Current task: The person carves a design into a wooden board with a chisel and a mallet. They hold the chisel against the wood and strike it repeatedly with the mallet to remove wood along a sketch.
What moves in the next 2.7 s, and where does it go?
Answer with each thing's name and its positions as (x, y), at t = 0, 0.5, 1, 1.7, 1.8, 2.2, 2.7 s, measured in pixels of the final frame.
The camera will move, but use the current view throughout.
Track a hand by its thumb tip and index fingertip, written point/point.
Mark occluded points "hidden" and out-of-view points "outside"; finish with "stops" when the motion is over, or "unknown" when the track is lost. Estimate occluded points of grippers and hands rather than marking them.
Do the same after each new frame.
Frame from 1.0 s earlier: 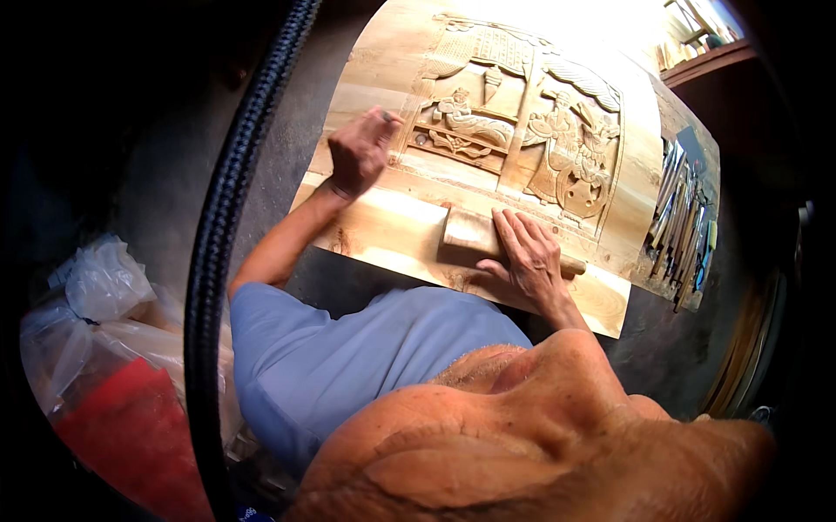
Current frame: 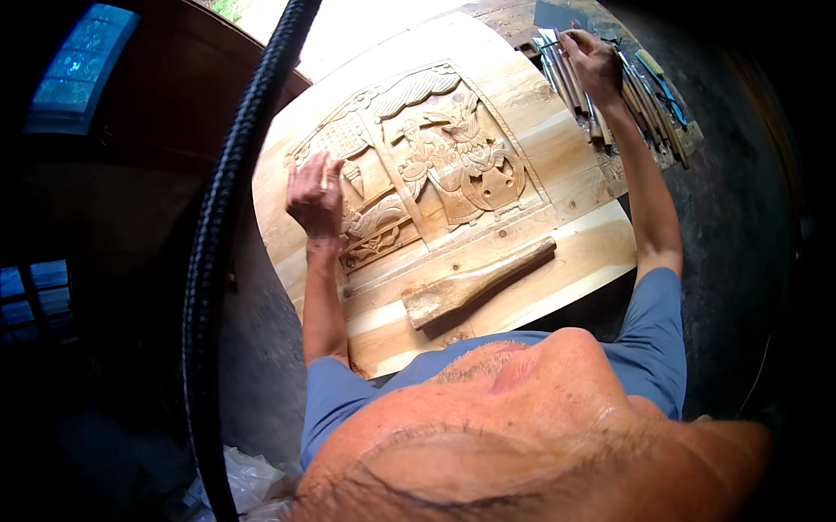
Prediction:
wooden mallet: (473, 283) (473, 283) (473, 283) (473, 283) (473, 283) (469, 283) (414, 183)
carving chisel: hidden (535, 44) (453, 148) (263, 152) (264, 160) (280, 160) (284, 156)
left hand: (344, 161)/(329, 153) (339, 164)/(326, 158) (377, 168)/(364, 158) (256, 143)/(258, 137) (254, 153)/(253, 149) (272, 149)/(267, 148) (281, 149)/(277, 147)
right hand: (561, 38)/(559, 35) (525, 34)/(531, 34) (447, 150)/(455, 146) (464, 238)/(458, 217) (469, 257)/(463, 231) (480, 300)/(461, 260) (422, 210)/(411, 183)

